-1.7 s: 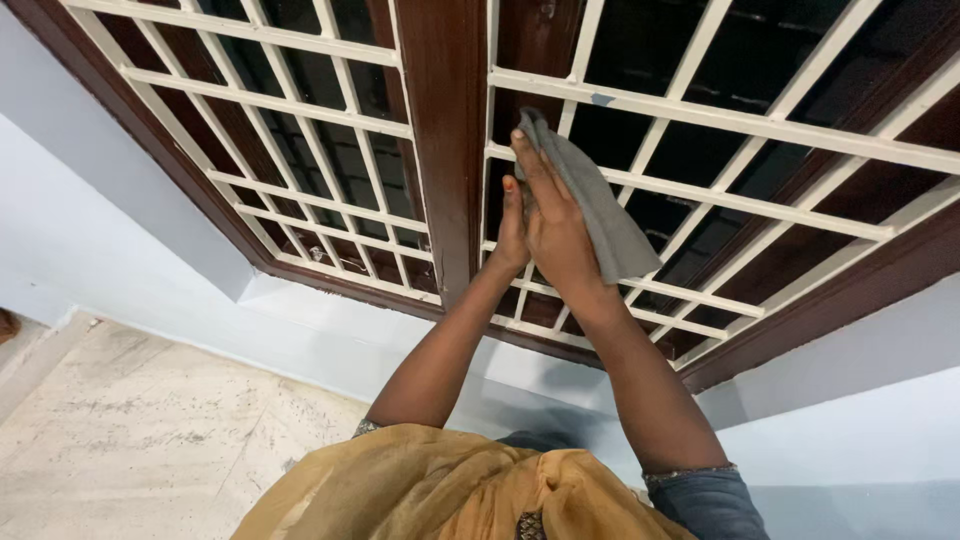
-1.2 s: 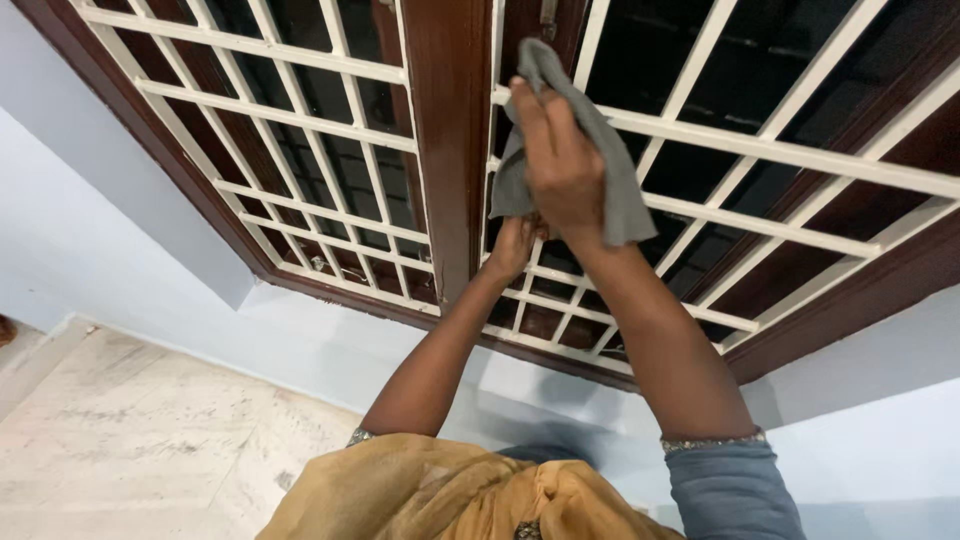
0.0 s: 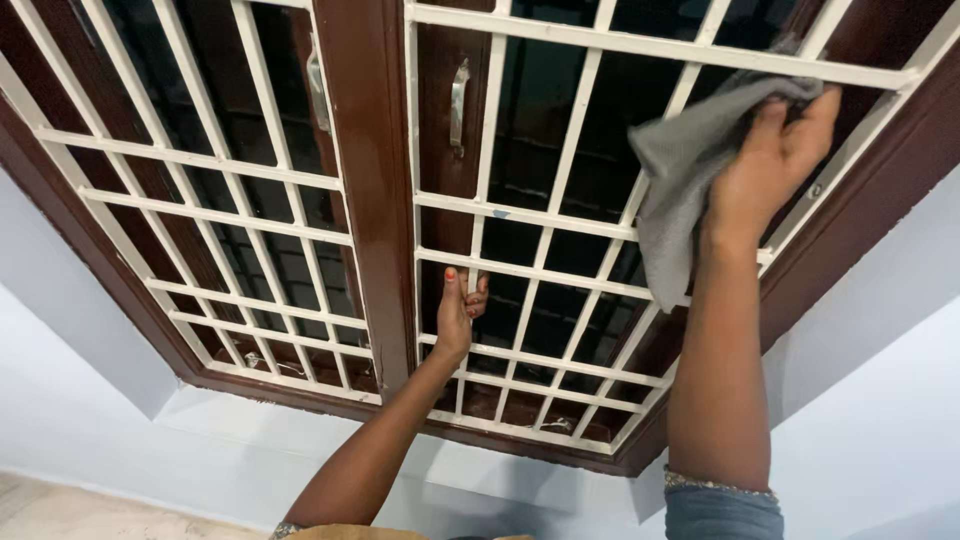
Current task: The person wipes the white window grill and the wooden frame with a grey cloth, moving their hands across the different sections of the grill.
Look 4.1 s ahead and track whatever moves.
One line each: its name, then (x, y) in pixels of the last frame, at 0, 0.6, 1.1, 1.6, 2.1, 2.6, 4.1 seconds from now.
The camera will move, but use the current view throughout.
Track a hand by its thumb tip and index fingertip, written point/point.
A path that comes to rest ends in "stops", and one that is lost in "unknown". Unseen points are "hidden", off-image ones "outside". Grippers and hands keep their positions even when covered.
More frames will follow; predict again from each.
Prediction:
grey cloth: (693, 158) (667, 213) (608, 142) (596, 184) (581, 219) (584, 189) (547, 194)
right hand: (773, 97)/(804, 66) (717, 196)/(757, 158) (651, 105)/(711, 72) (627, 149)/(645, 127) (528, 213)/(552, 172) (522, 120)/(570, 88) (471, 198)/(485, 153)

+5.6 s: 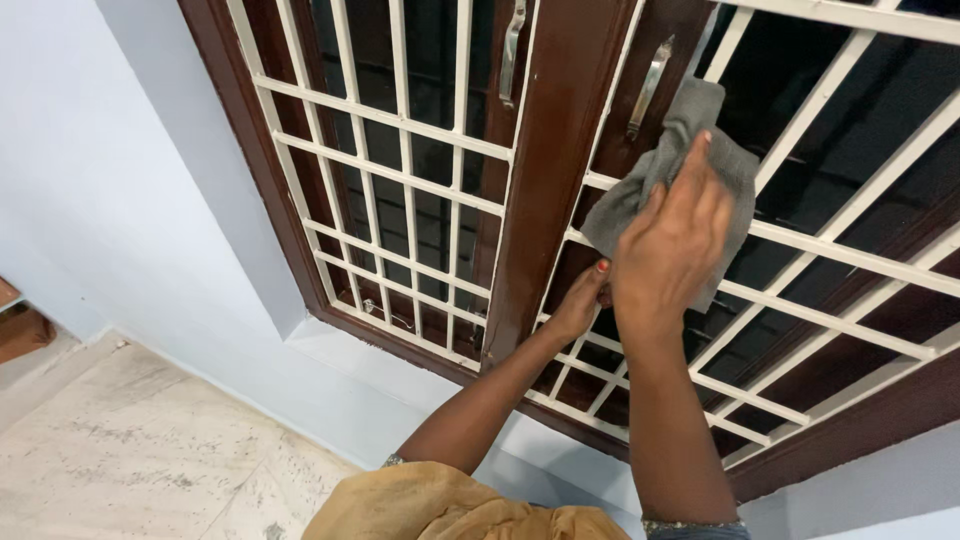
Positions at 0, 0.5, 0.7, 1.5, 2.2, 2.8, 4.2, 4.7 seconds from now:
grey cloth: (675, 172) (677, 99) (694, 118) (636, 160) (661, 197) (676, 208) (648, 209) (767, 273)
left hand: (598, 263)/(620, 282) (607, 267)/(629, 287) (608, 267)/(632, 284) (605, 268)/(629, 285) (593, 276)/(615, 290) (597, 274)/(618, 291) (577, 278)/(600, 293) (578, 265)/(610, 288)
right hand: (658, 182)/(694, 141) (717, 52)/(767, 12) (750, 105)/(801, 45) (666, 131)/(691, 117) (594, 211)/(599, 173) (641, 217)/(644, 201) (614, 197)/(612, 185) (817, 248)/(812, 256)

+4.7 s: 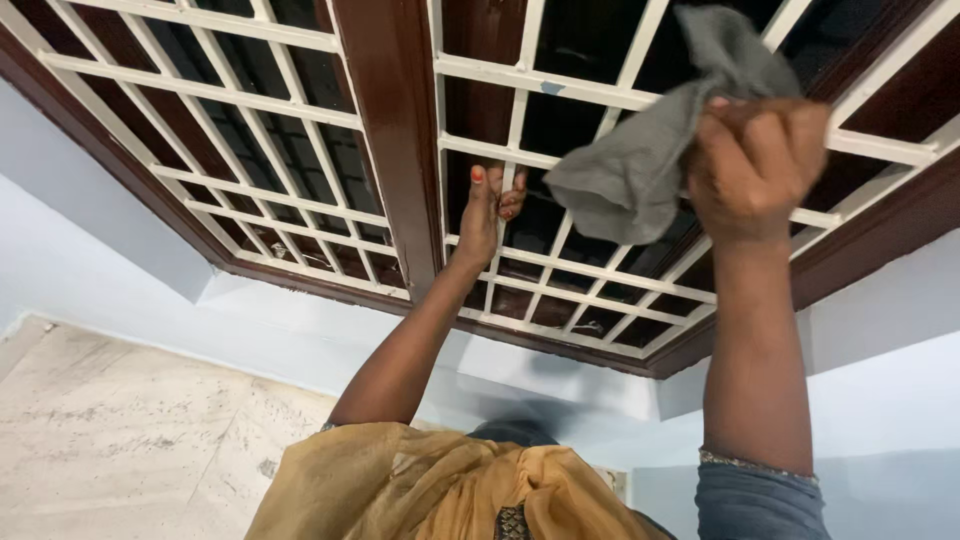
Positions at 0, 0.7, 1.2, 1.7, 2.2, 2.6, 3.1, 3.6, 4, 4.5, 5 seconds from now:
grey cloth: (660, 147) (770, 212) (745, 183) (721, 215) (713, 198) (590, 162) (609, 175) (534, 180) (498, 182) (703, 250) (570, 192)
left hand: (473, 173)/(518, 192) (474, 164)/(520, 190) (475, 171)/(519, 193) (480, 170)/(521, 191) (480, 177)/(523, 195) (485, 178)/(527, 182) (487, 170)/(527, 179) (515, 216)/(529, 199) (506, 220)/(531, 200) (481, 190)/(534, 211) (472, 178)/(521, 156)
right hand: (712, 106)/(706, 118) (728, 214)/(798, 200) (746, 201)/(756, 169) (657, 187)/(711, 152) (661, 189)/(695, 150) (598, 151)/(624, 97) (589, 160)/(601, 108) (500, 171)/(484, 113) (455, 167)/(437, 125) (641, 196)/(643, 179) (507, 171)/(504, 151)

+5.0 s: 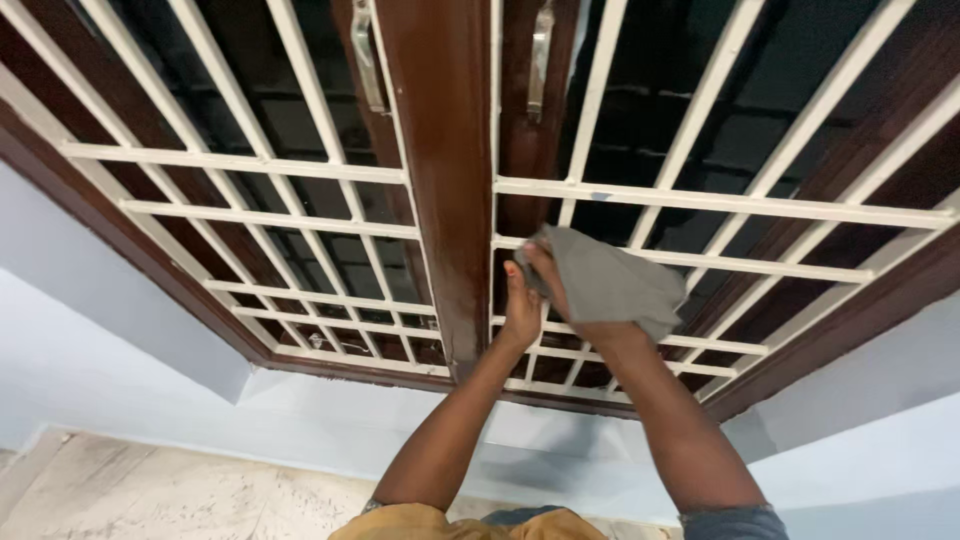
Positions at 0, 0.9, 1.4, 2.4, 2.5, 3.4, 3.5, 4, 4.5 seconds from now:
grey cloth: (607, 285) (701, 337) (731, 351) (699, 331) (674, 308) (648, 318) (616, 295) (612, 324) (590, 436)
left hand: (504, 273)/(544, 246) (517, 276)/(563, 283) (527, 266)/(568, 277) (535, 273)/(564, 285) (535, 274)/(564, 285) (541, 276)/(569, 285) (539, 274)/(568, 284) (550, 303)/(540, 273) (586, 424)/(580, 395)
right hand: (545, 271)/(540, 252) (753, 304)/(770, 278) (769, 325)/(783, 307) (674, 313)/(698, 288) (692, 286)/(698, 264) (615, 319)/(635, 288) (624, 289)/(634, 260) (602, 343)/(614, 320) (603, 429)/(587, 416)

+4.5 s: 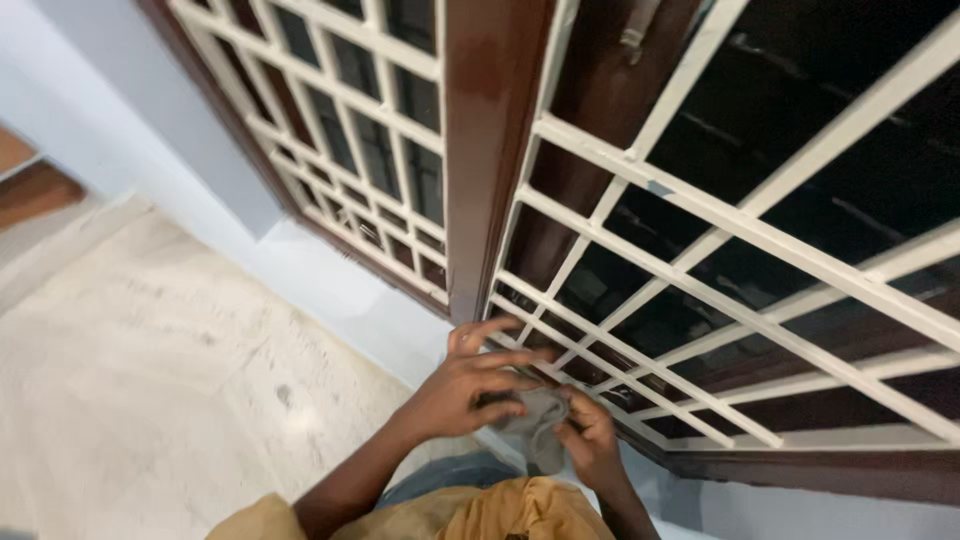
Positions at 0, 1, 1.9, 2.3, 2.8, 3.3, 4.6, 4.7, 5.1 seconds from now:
grey cloth: (533, 420) (515, 323) (556, 321) (574, 307) (500, 278) (493, 292) (455, 284) (462, 275) (569, 288)
left hand: (521, 413)/(530, 380) (551, 338)/(549, 341) (542, 316)/(526, 280) (565, 280)/(556, 249) (488, 281)/(465, 267) (502, 281)/(383, 207) (436, 281)/(415, 270) (490, 292)/(463, 274) (574, 288)/(548, 248)
right hand: (550, 420)/(541, 400) (708, 417)/(766, 412) (679, 403)/(705, 395) (682, 403)/(700, 397) (693, 410)/(711, 402) (697, 414)/(720, 406) (701, 402)/(714, 389) (695, 398)/(710, 384) (703, 413)/(711, 398)

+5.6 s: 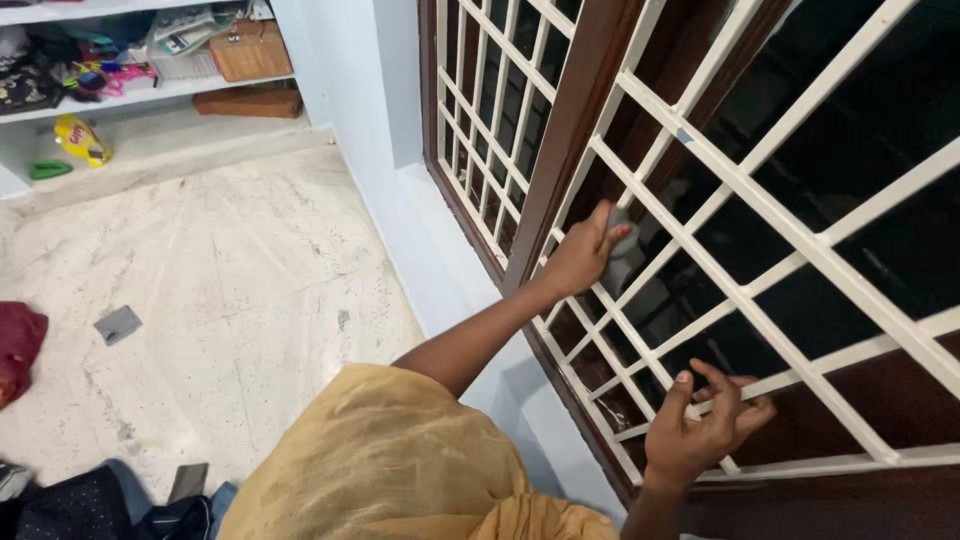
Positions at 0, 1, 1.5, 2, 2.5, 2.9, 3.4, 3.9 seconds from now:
grey cloth: (621, 252) (592, 253) (535, 231) (525, 271) (513, 331) (498, 315) (511, 311) (530, 337)
left hand: (625, 226)/(614, 225) (585, 251)/(584, 243) (557, 266)/(572, 232) (561, 252)/(562, 241) (513, 340)/(522, 309) (503, 303)/(498, 299) (489, 263)/(483, 262) (510, 331)/(512, 331)
right hand: (687, 374)/(697, 363) (682, 370)/(694, 364) (687, 374)/(701, 376) (679, 374)/(698, 370) (691, 371)/(713, 376) (636, 383)/(665, 386) (557, 336)/(558, 326) (547, 335)/(556, 329)

